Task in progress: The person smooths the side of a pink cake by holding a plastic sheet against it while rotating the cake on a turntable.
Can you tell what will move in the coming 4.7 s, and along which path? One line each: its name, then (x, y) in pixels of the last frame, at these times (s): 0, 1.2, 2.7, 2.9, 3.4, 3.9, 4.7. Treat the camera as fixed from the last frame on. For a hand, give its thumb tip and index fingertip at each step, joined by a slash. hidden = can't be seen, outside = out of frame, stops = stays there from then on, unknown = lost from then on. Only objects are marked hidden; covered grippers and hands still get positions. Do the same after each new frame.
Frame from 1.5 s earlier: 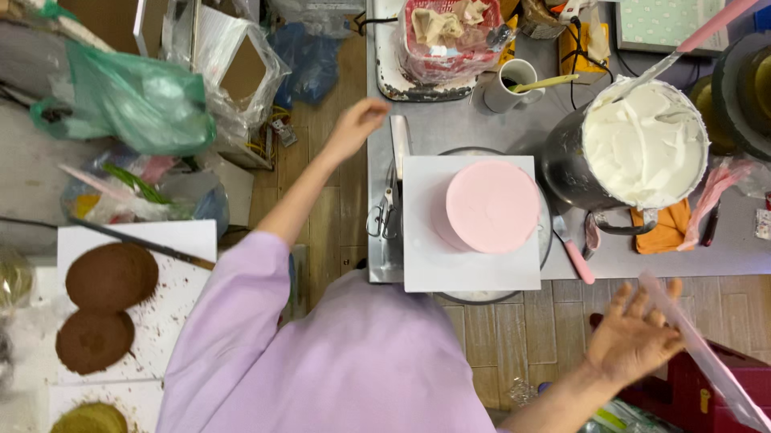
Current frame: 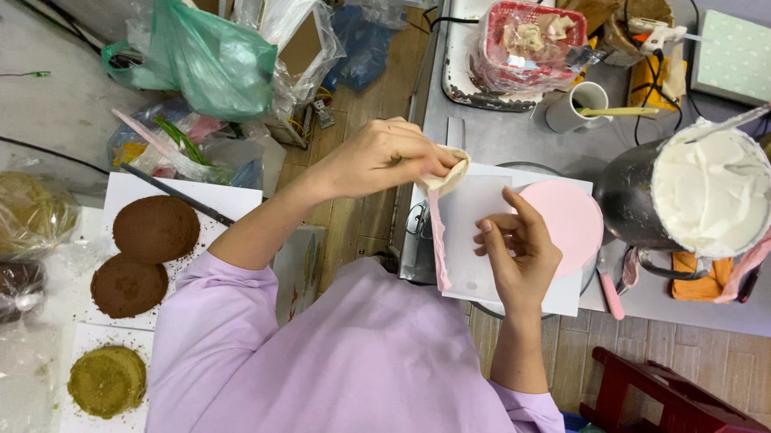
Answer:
clear plastic sheet: (476, 237) (460, 285) (678, 416) (667, 406) (570, 262) (533, 249) (687, 321)
pink frosted cake: (554, 226) (554, 226) (554, 226) (554, 226) (544, 225) (538, 231) (536, 229)
crumpled beige wiping cloth: (447, 171) (452, 235) (507, 59) (510, 40) hidden hidden hidden
left hand: (431, 170)/(441, 170) (450, 228)/(423, 194) (509, 36)/(502, 13) (513, 76)/(510, 65) (432, 200)/(433, 216) (411, 217)/(436, 250) (394, 197)/(427, 218)
right hand: (485, 223)/(506, 192) (481, 288)/(458, 279) outside/(683, 426) (655, 417)/(686, 428) (590, 268)/(609, 245) (533, 244)/(542, 230) (691, 338)/(701, 337)

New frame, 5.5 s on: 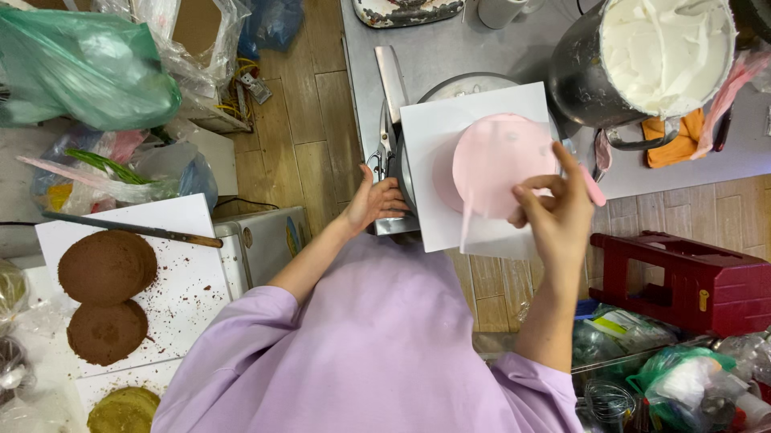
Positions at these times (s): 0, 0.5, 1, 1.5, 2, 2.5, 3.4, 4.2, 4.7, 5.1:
clear plastic sheet: (512, 186) (511, 182) (584, 205) (508, 180) (583, 207) (532, 173) (563, 171) (566, 165) (513, 138) (520, 157)
pink frosted cake: (500, 166) (500, 166) (504, 168) (512, 167) (516, 168) (525, 160) (526, 147) (515, 136) (506, 134) (502, 142)
white square cake board: (482, 168) (481, 166) (485, 165) (488, 159) (488, 158) (493, 155) (488, 148) (482, 151) (479, 150) (480, 160)
left hand: (363, 167)/(404, 184) (365, 174)/(409, 193) (369, 174)/(405, 185) (356, 160)/(394, 169) (368, 172)/(408, 198) (368, 170)/(409, 193) (367, 169)/(398, 176) (371, 167)/(395, 173) (362, 170)/(401, 178) (353, 163)/(393, 167)
right hand: (517, 190)/(559, 143) (511, 181)/(543, 142) (596, 207)/(638, 179) (517, 174)/(526, 157) (597, 196)/(612, 183) (543, 163)/(555, 144) (571, 163)/(584, 144) (576, 158)/(590, 140) (523, 129)/(534, 108) (545, 144)/(558, 124)

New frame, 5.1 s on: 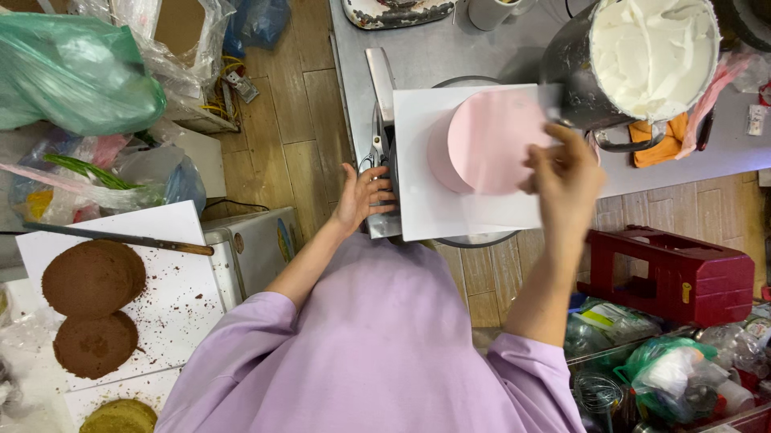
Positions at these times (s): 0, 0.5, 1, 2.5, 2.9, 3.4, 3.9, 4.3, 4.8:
clear plastic sheet: (512, 160) (530, 167) (534, 181) (579, 177) (523, 156) (627, 128) (589, 148) (516, 160) (559, 154)
pink frosted cake: (494, 143) (486, 152) (483, 156) (508, 126) (507, 123) (492, 115) (479, 113) (468, 113) (505, 130)
white square cake board: (472, 161) (470, 164) (468, 161) (474, 145) (476, 146) (462, 141) (464, 144) (459, 144) (474, 145)
round metal turntable: (473, 161) (470, 161) (470, 156) (464, 155) (468, 158) (460, 154) (461, 157) (462, 153) (464, 150)
left hand: (344, 166)/(385, 168) (341, 165)/(384, 171) (340, 166)/(380, 170) (376, 227)/(404, 203) (392, 240)/(421, 214) (409, 240)/(439, 225) (397, 233)/(421, 212) (436, 232)/(454, 227) (338, 222)/(346, 187)
right hand: (537, 147)/(549, 127) (547, 158)/(562, 139) (548, 174)/(563, 153) (596, 177)/(602, 151) (540, 147)/(537, 125) (647, 124)/(651, 101) (621, 149)/(624, 125) (535, 158)/(534, 142) (580, 151)/(585, 134)

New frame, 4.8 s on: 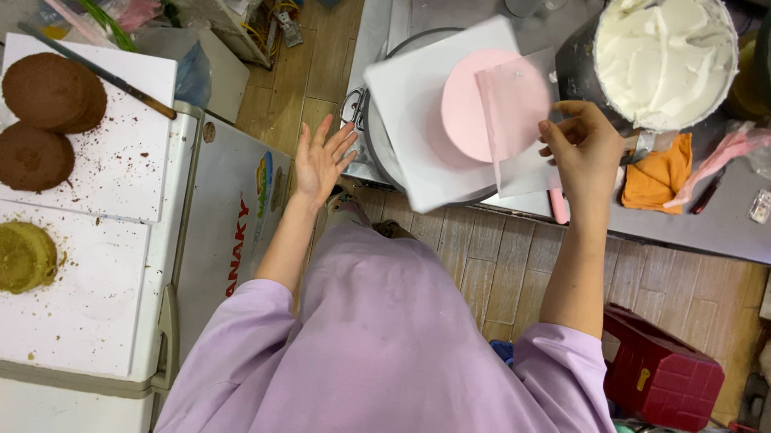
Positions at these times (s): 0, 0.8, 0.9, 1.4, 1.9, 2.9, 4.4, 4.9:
clear plastic sheet: (524, 123) (536, 97) (551, 103) (492, 124) (625, 117) (535, 139) (519, 166) (491, 157)
pink frosted cake: (492, 108) (484, 84) (492, 90) (489, 115) (486, 111) (485, 85) (483, 101) (450, 96)
white square cake board: (459, 114) (456, 112) (460, 116) (464, 122) (461, 118) (458, 109) (455, 115) (444, 124)
left hand: (302, 127)/(330, 114) (323, 158)/(363, 153) (332, 160)/(372, 160) (337, 163)/(376, 166) (328, 158)/(370, 159) (323, 151)/(367, 147) (339, 165)/(385, 175) (332, 154)/(389, 164)
right hand: (543, 123)/(554, 110) (558, 97)/(569, 81) (574, 98)/(586, 83) (517, 123)/(520, 103) (648, 126)/(656, 106) (523, 165)/(527, 159) (497, 193)/(503, 194) (473, 186)/(478, 192)

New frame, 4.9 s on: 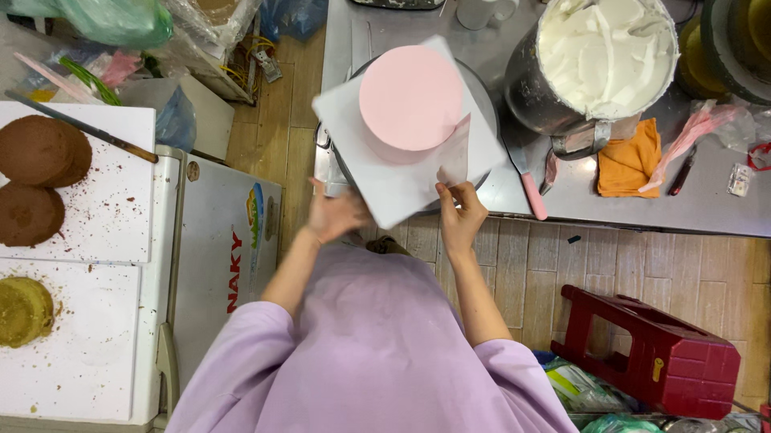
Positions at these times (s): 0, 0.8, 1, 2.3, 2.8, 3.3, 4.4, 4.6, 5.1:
clear plastic sheet: (454, 154) (474, 157) (467, 142) (463, 144) (479, 175) (478, 170) (414, 121) (409, 111) (469, 71)
pink frosted cake: (411, 102) (435, 101) (423, 92) (417, 97) (430, 121) (419, 91) (414, 89) (413, 89) (420, 89)
white square cake board: (410, 130) (415, 122) (410, 123) (411, 129) (420, 126) (408, 123) (395, 123) stops
left hand: (306, 174)/(365, 175) (309, 174)/(365, 179) (273, 168)/(324, 151) (278, 166)/(330, 151) (303, 163)/(346, 157) (272, 164)/(328, 151) (303, 179)/(342, 175) (301, 179)/(342, 174) (304, 173)/(343, 173)
right hand: (441, 184)/(447, 189) (458, 188)/(465, 189) (451, 175)/(459, 180) (449, 178)/(456, 181) (462, 203)/(468, 201) (492, 194)/(493, 187) (418, 104)/(420, 85) (413, 94)/(415, 76) (472, 53)/(479, 34)

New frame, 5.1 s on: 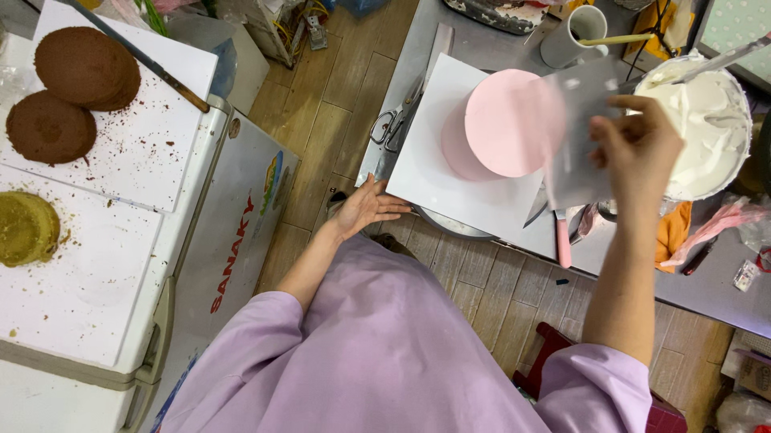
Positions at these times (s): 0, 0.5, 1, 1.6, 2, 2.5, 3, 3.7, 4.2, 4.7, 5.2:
clear plastic sheet: (581, 135) (530, 139) (511, 136) (555, 155) (497, 116) (502, 130) (555, 165) (536, 153) (549, 163) (552, 158) (555, 157)
pink frosted cake: (508, 125) (509, 129) (506, 138) (501, 139) (500, 132) (501, 144) (501, 147) (501, 154) (508, 154) (516, 153) (525, 155)
white square cake board: (476, 147) (480, 150) (479, 157) (480, 148) (483, 138) (485, 144) (485, 145) (489, 145) (491, 139) stops
round metal turntable: (478, 156) (481, 156) (482, 157) (476, 145) (484, 136) stops
left hand: (369, 173)/(399, 180) (371, 169)/(401, 178) (371, 132)/(402, 145) (378, 112)/(400, 142) (371, 81)/(402, 115) (385, 98)/(407, 130) (381, 89)/(407, 118) (389, 95)/(410, 131) (383, 79)/(406, 115) (381, 75)/(407, 110) (386, 97)/(401, 130)
right hand: (592, 120)/(605, 104) (542, 120)/(552, 106) (529, 126)/(543, 112) (571, 141)/(590, 135) (512, 103)/(529, 95) (519, 120)/(538, 111) (567, 152)/(589, 145) (560, 142)/(583, 136) (564, 151)/(585, 148) (564, 146)/(586, 137) (570, 144)/(592, 137)

